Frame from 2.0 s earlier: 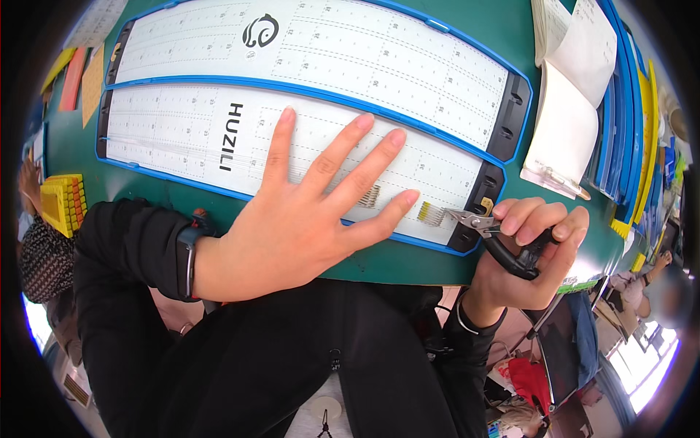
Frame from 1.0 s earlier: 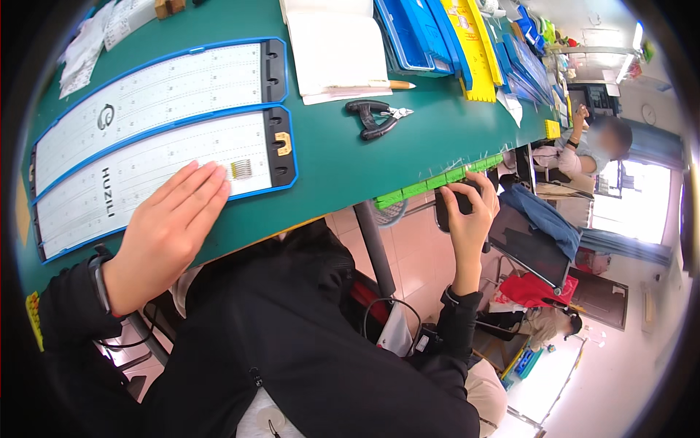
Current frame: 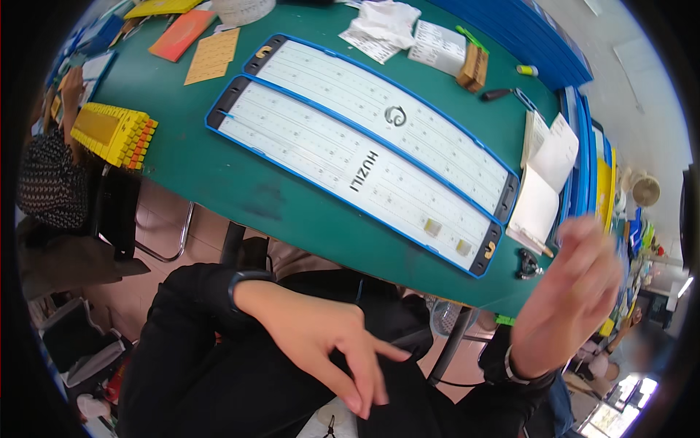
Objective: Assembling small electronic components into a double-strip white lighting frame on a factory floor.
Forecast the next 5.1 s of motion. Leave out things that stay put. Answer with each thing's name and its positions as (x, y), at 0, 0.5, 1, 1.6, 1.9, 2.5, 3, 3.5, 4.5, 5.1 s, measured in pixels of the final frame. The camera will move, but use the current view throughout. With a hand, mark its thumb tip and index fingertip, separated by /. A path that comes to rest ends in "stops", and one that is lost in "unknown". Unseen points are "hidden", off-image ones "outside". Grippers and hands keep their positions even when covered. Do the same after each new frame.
clear fishing line with hooks: hidden hidden (324, 199) (256, 112) (251, 114) (266, 117) (247, 113) (280, 132) (458, 156) (439, 212)
left hand: (352, 404)/(362, 411) (288, 189)/(296, 197) (298, 208)/(304, 210) (242, 138)/(224, 104) (241, 139)/(224, 104) (236, 140)/(226, 108) (239, 141)/(226, 106) (241, 140)/(240, 113) (253, 158)/(253, 112) (388, 276)/(429, 216)
right hand: (572, 283)/(569, 267) (506, 144)/(507, 136) (344, 211)/(324, 182) (254, 110)/(264, 113) (251, 112)/(259, 112) (270, 114)/(272, 109) (251, 111)/(251, 106) (289, 130)/(285, 124) (472, 178)/(462, 152) (464, 230)/(462, 192)

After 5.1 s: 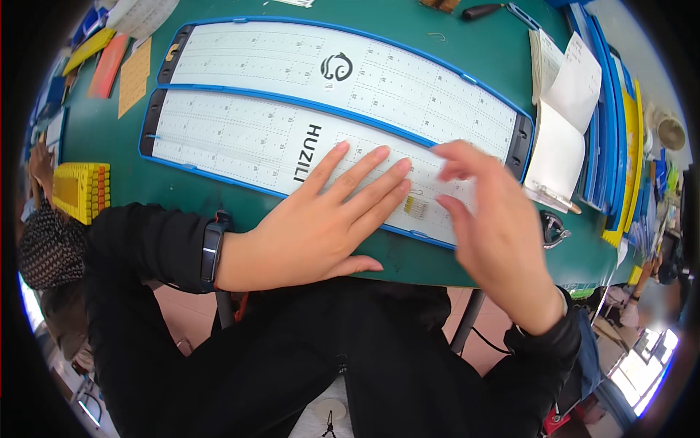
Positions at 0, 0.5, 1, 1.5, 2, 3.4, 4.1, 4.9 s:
black-handled pliers: (552, 230) (552, 230) (520, 206) (488, 199) (481, 204) (481, 203) (485, 195) (482, 201)
clear fishing line with hooks: (416, 192) (416, 192) (416, 192) (416, 192) (416, 192) (416, 192) (428, 184) (429, 189)
left hand: (369, 269)/(405, 189) (354, 225)/(405, 171) (355, 246)/(399, 173) (354, 252)/(404, 181) (350, 242)/(404, 184) unknown
right hand: (457, 201)/(443, 155) (532, 250)/(552, 205) (588, 226)/(582, 174) (572, 189)/(542, 181) (566, 189)/(538, 188) (564, 192)/(538, 187) (574, 196)/(545, 180) (568, 190)/(539, 186)

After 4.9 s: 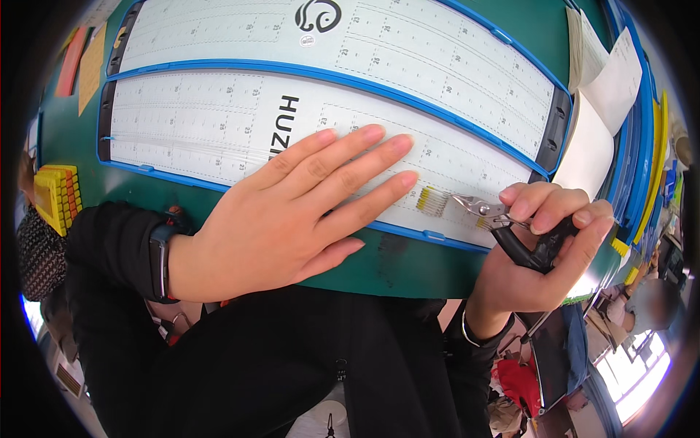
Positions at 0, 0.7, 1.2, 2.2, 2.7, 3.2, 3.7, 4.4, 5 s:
black-handled pliers: (507, 224) (509, 226) (507, 222) (508, 222) (603, 175) hidden hidden (521, 248) (506, 252)
left hand: (333, 246)/(406, 182) (332, 244)/(404, 181) (334, 245)/(405, 179) (338, 249)/(407, 179) (346, 231)/(396, 193) (331, 238)/(364, 209) (348, 262)/(413, 218) (362, 245)/(437, 209) (353, 247)/(426, 211)
right hand: (608, 227)/(578, 216) (608, 228)/(578, 219) (609, 224)/(577, 216) (608, 224)/(576, 213) (554, 126)/(564, 118) outside/(481, 0) (496, 210)/(506, 211) (603, 276)/(572, 261) (596, 268)/(562, 264)

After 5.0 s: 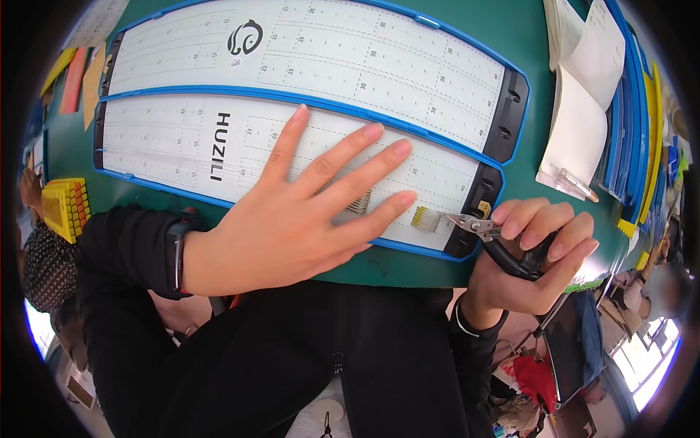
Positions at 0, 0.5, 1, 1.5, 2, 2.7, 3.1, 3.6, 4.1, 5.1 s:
black-handled pliers: (499, 238) (498, 239) (497, 237) (496, 236) (555, 258) (550, 216) stops
clear fishing line with hooks: hidden hidden hidden hidden hidden (579, 282) (577, 283) (490, 283) (149, 222) (126, 125)

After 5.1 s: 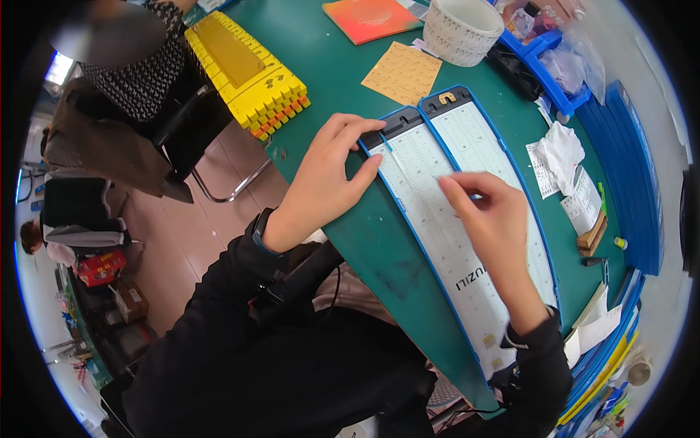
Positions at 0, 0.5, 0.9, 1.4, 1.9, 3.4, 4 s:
clear fishing line with hooks: (435, 178) (391, 144) (386, 144) (439, 207) hidden (509, 330) (493, 329)
left hand: (373, 159)/(377, 125) (375, 164)/(378, 127) (374, 164)/(378, 126) (369, 171)/(387, 150) (343, 159)/(364, 140) (436, 300)/(484, 269) (433, 356)/(487, 321)
right hand: (448, 184)/(449, 184) (396, 147)/(401, 152) (395, 150)/(399, 147) (458, 215)/(460, 202) (538, 235)/(540, 233) (514, 331)/(520, 329) (516, 391)/(541, 372)

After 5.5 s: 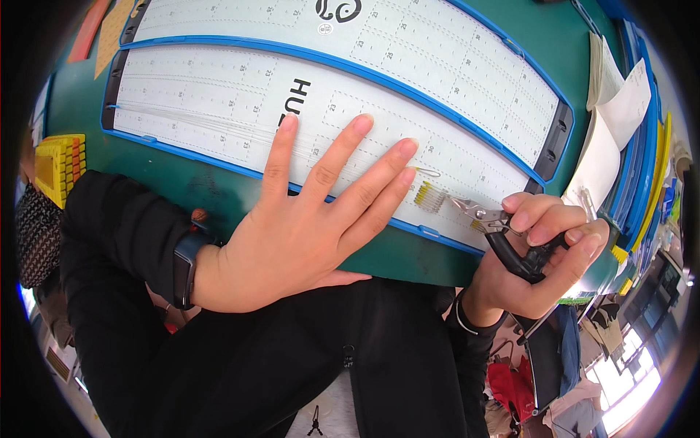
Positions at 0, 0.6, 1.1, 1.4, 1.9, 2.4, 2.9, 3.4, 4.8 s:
black-handled pliers: (503, 231) (500, 230) (501, 228) (500, 228) (504, 225) (512, 227) (503, 205) (504, 222) (502, 223)
clear fishing line with hooks: (428, 172) (428, 172) (428, 172) (428, 172) (428, 172) (428, 172) (429, 174) (434, 185) (436, 187)
right hand: (602, 245)/(572, 237) (601, 246)/(569, 237) (601, 240)/(572, 232) (597, 242)/(571, 230) (600, 245)/(575, 229) (605, 249)/(581, 232) (598, 222)/(574, 207) (603, 237)/(574, 223) (599, 236)/(572, 222)

